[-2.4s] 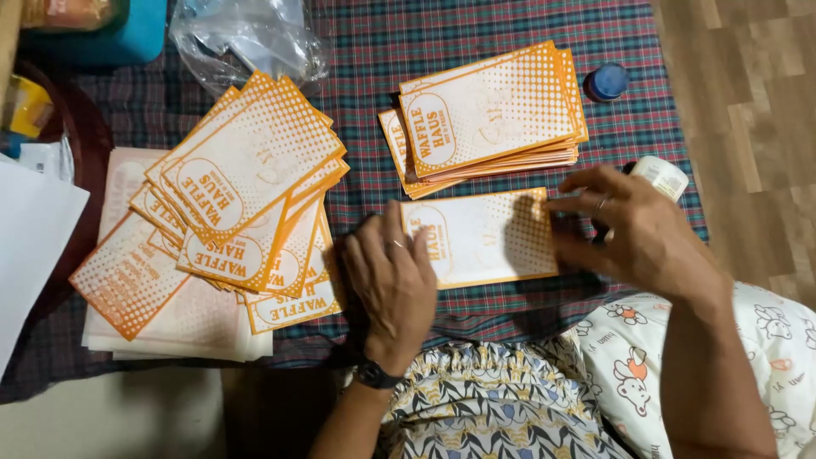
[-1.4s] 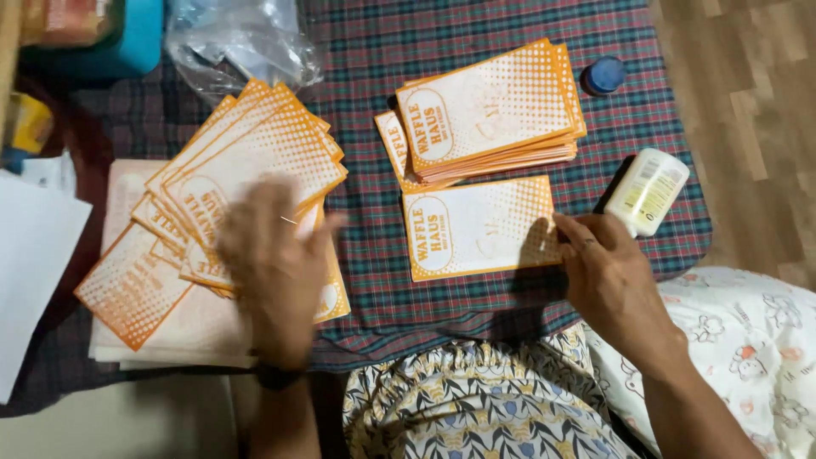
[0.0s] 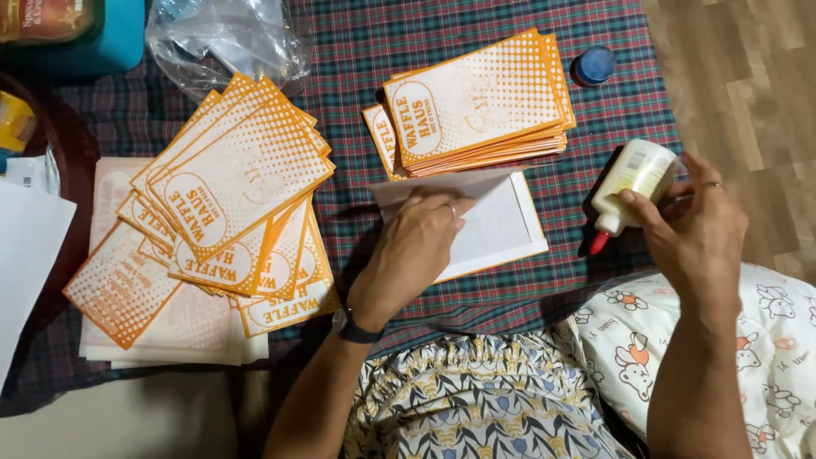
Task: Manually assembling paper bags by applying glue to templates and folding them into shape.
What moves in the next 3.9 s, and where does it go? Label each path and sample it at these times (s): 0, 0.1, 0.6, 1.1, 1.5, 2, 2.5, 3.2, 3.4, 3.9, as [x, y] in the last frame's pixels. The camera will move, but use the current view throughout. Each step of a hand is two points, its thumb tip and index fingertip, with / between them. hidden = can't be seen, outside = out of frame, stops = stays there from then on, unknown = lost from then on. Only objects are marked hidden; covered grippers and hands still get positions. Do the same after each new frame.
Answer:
white glue bottle with red nozzle: [631, 189] [631, 188] [631, 182] [600, 177] [605, 188] [661, 226] [583, 244] [542, 231] [627, 187] [619, 186]
orange and white Waffle Haus paper bag: [464, 227] [464, 223] [463, 222] [462, 221] [463, 223] [463, 216] [457, 216] [446, 216] [451, 215] [458, 228]
left hand: [459, 223]/[477, 202] [471, 222]/[478, 196] [519, 245]/[490, 186] [528, 270]/[488, 184] [530, 278]/[486, 186] [515, 256]/[489, 189] [484, 240]/[485, 192] [462, 193]/[479, 211] [510, 255]/[486, 226] [475, 295]/[472, 297]
right hand: [627, 194]/[685, 153] [624, 194]/[693, 147] [634, 199]/[663, 178] [591, 191]/[622, 176] [599, 207]/[630, 179] [667, 245]/[700, 224] [581, 266]/[605, 256] [551, 238]/[573, 218] [643, 175]/[649, 158] [636, 165]/[648, 168]

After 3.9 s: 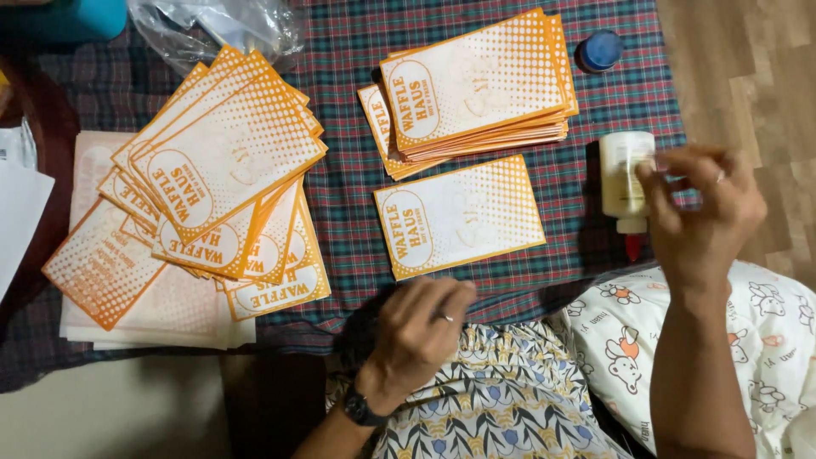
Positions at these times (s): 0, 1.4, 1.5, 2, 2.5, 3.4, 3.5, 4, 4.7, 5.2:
orange and white Waffle Haus paper bag: [459, 217] [459, 213] [459, 214] [455, 214] [452, 224] [190, 124] stops
orange and white Waffle Haus paper bag: [474, 82] [474, 82] [474, 82] [474, 82] [474, 82] [454, 216] stops
left hand: [473, 287]/[471, 289] [428, 286]/[417, 265] [428, 280]/[416, 265] [465, 196]/[455, 161] [458, 233]/[423, 187] [370, 196]/[358, 172] [454, 271]/[446, 221] [462, 268]/[450, 230] [436, 227]/[434, 213] [490, 223]/[480, 244]
right hand: [645, 157]/[659, 160] [530, 245]/[506, 179] [526, 245]/[504, 168] [525, 251]/[500, 166] [523, 221]/[501, 177] [559, 225]/[542, 196] [563, 228]/[532, 200] [565, 232]/[537, 203] [541, 235]/[493, 220] [612, 188]/[675, 132]

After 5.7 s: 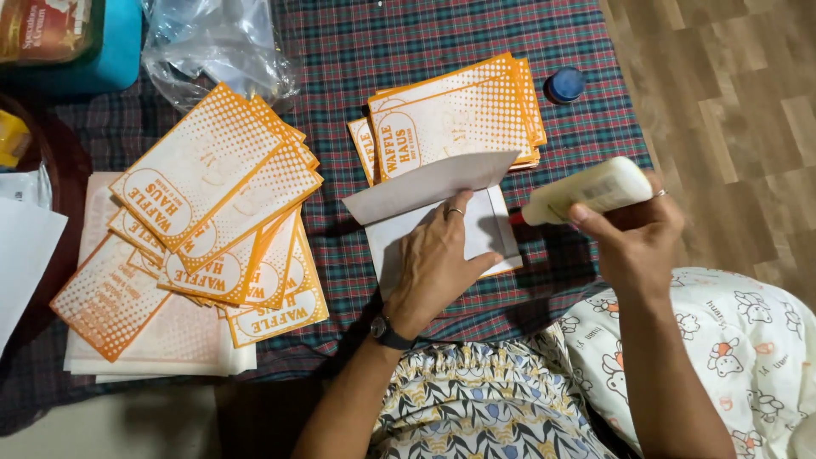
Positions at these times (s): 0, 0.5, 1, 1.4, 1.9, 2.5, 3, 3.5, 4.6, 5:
white glue bottle with red nozzle: [587, 194] [565, 189] [579, 221] [590, 241] [494, 276] [579, 222] [584, 215] stops
orange and white Waffle Haus paper bag: [441, 229] [443, 233] [442, 229] [441, 232] [441, 240] stops
left hand: [498, 257]/[466, 189] [495, 250]/[466, 196] [496, 257]/[468, 190] [492, 249]/[469, 191] [466, 215]/[458, 241] [484, 281]/[486, 257] [418, 300]/[415, 287] [417, 298]/[414, 285] [422, 244]/[415, 206] [384, 247]/[354, 217]
right hand: [576, 211]/[609, 180] [547, 203]/[585, 179] [567, 238]/[593, 214] [579, 260]/[607, 236] [487, 295]/[509, 268] [596, 233]/[602, 209] [580, 216]/[588, 231] [511, 279]/[498, 263] [511, 269]/[482, 197] [506, 243]/[495, 213]

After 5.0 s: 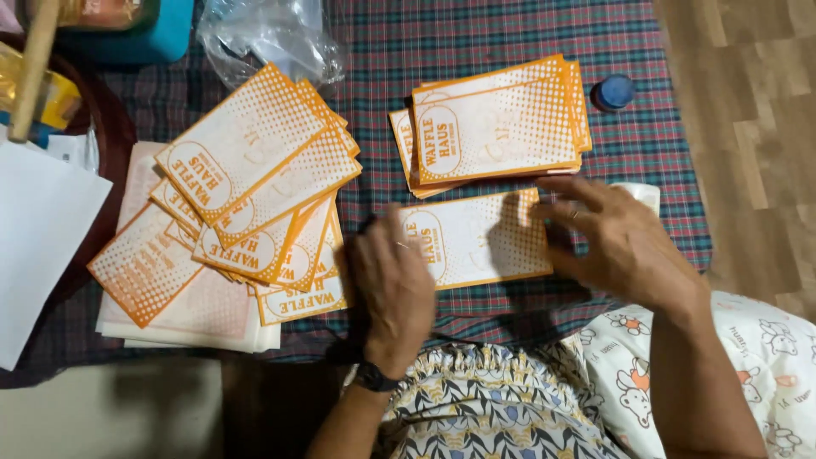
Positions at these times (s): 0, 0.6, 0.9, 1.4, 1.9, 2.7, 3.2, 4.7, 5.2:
white glue bottle with red nozzle: [640, 204] [640, 204] [640, 204] [640, 204] [640, 204] [640, 204] [672, 213] [676, 258] [581, 275]
orange and white Waffle Haus paper bag: [474, 240] [315, 217] [265, 152] [261, 158] stops
orange and white Waffle Haus paper bag: [495, 129] [489, 215] [484, 243] [483, 240] [486, 239] [484, 237] [477, 216] stops
left hand: [417, 237]/[391, 204] [255, 233]/[280, 186] [363, 205]/[297, 152] [475, 290]/[468, 252] [465, 286]/[463, 255] [484, 254]/[471, 290] [524, 263]/[495, 197] [524, 275]/[497, 197] [489, 254]/[492, 204]
right hand: [542, 244]/[534, 213] [543, 246]/[509, 234] [559, 262]/[551, 233] [573, 257]/[553, 218] [605, 255]/[573, 239] [619, 232]/[639, 197] [656, 229]/[688, 207] [659, 284]/[699, 261] [571, 293]/[598, 264]

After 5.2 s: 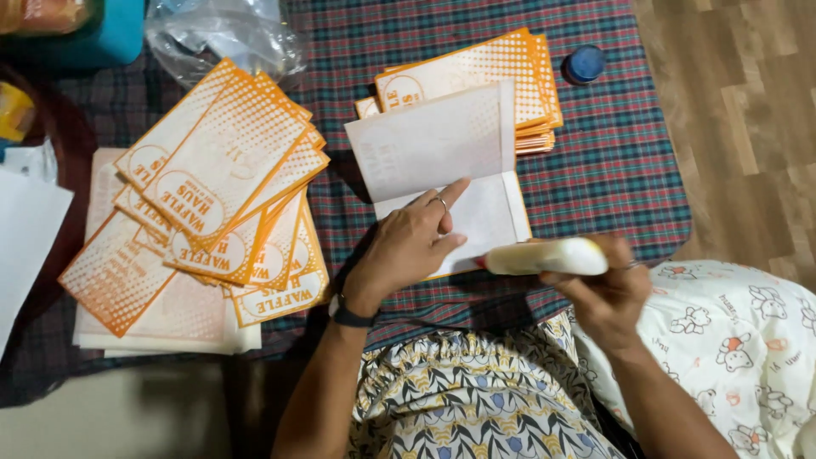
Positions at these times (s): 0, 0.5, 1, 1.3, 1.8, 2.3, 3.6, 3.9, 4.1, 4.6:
white glue bottle with red nozzle: [546, 258] [446, 262] [582, 209] [569, 204] stops
orange and white Waffle Haus paper bag: [449, 204] [447, 206] [450, 229] [450, 229] [448, 226] [447, 226] [448, 230] [448, 230] [451, 261] [218, 152]
orange and white Waffle Haus paper bag: [459, 71] [459, 71] [459, 71] [459, 71] [459, 71] [459, 71] [459, 71] [459, 71] [450, 92] [438, 229]
left hand: [464, 240]/[465, 189] [441, 205]/[456, 194] [446, 313]/[447, 309] [409, 291]/[404, 287] [402, 287]/[408, 268] [406, 286]/[407, 273] [383, 226]/[374, 196] [507, 300]/[460, 207] [432, 292]/[478, 245] [266, 181]/[230, 141]
right hand: [550, 274]/[575, 244] [457, 278]/[480, 241] [614, 186]/[631, 159] [606, 192]/[617, 194] [519, 266]/[504, 249] [514, 265]/[503, 252] [506, 253]/[491, 182] [495, 163]/[483, 131] [507, 138]/[477, 100] [507, 253]/[482, 236]

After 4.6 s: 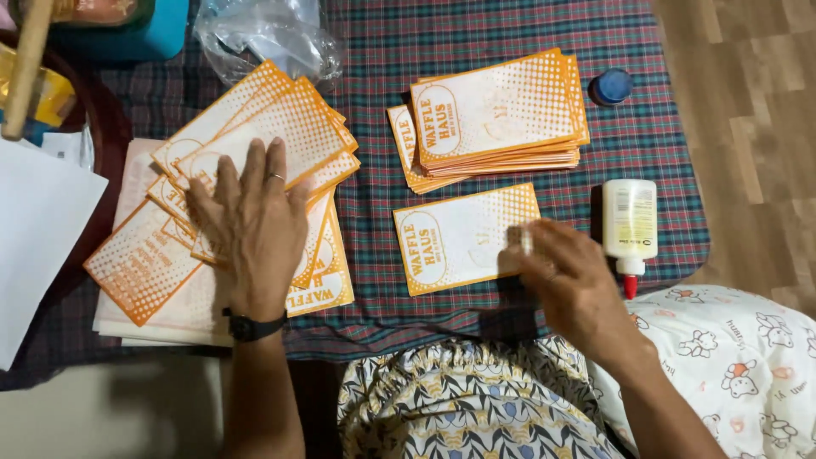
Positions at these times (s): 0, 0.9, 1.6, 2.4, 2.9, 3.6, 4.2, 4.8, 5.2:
white glue bottle with red nozzle: [630, 226] [630, 226] [643, 218] [605, 183] [622, 248] [613, 263] [465, 281] [620, 235] [623, 224]
left hand: [306, 181]/[275, 141] [551, 334]/[527, 313] [519, 253]/[488, 209] [529, 284]/[497, 190] [531, 294]/[496, 186] [507, 267]/[499, 197] [489, 201]/[478, 247] [469, 313]/[468, 315] [431, 293]/[439, 278]
right hand: [534, 265]/[512, 247] [543, 246]/[506, 220] [639, 225]/[688, 265] [582, 197]/[626, 189] [607, 270]/[634, 263] [601, 286]/[631, 263] [457, 299]/[478, 268] [623, 226]/[625, 215] [565, 276]/[566, 263]

